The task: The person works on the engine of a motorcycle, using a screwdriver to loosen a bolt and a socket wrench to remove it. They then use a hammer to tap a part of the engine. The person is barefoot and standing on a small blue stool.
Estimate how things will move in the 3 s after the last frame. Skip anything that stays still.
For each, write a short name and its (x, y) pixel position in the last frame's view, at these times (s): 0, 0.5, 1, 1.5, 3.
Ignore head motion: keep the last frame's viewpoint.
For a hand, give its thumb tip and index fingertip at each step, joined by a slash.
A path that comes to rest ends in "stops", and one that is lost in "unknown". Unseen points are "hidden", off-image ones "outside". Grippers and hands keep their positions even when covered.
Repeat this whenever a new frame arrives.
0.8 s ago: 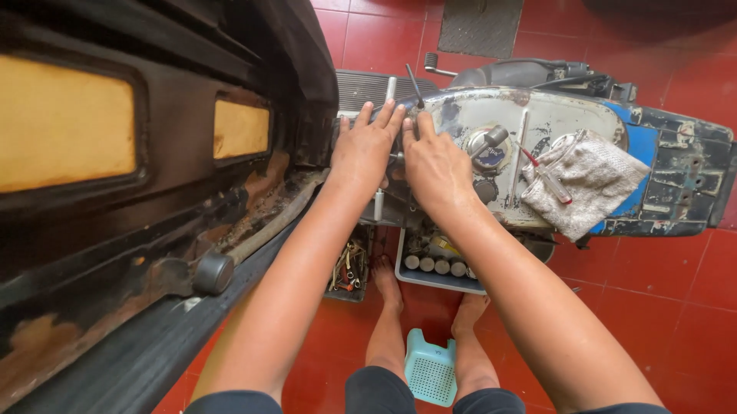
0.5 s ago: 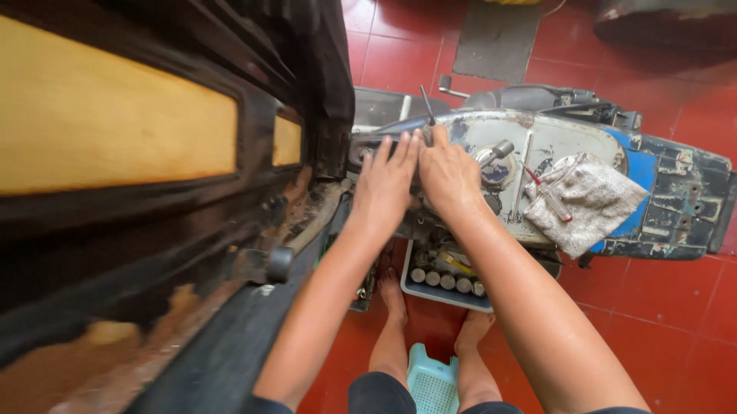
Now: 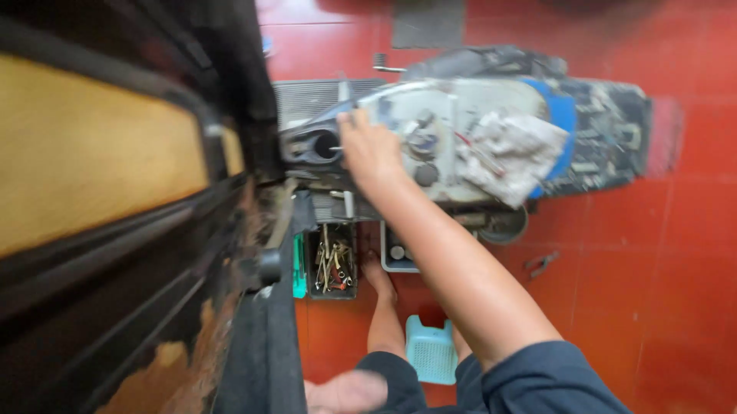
black motorcycle seat with yellow underside panels: (144, 190) (103, 164) (94, 154) (85, 148) (92, 145)
right hand: (350, 161)/(346, 118) (346, 167)/(345, 118) (341, 174)/(350, 125) (339, 184)/(352, 138) (334, 181)/(352, 138)

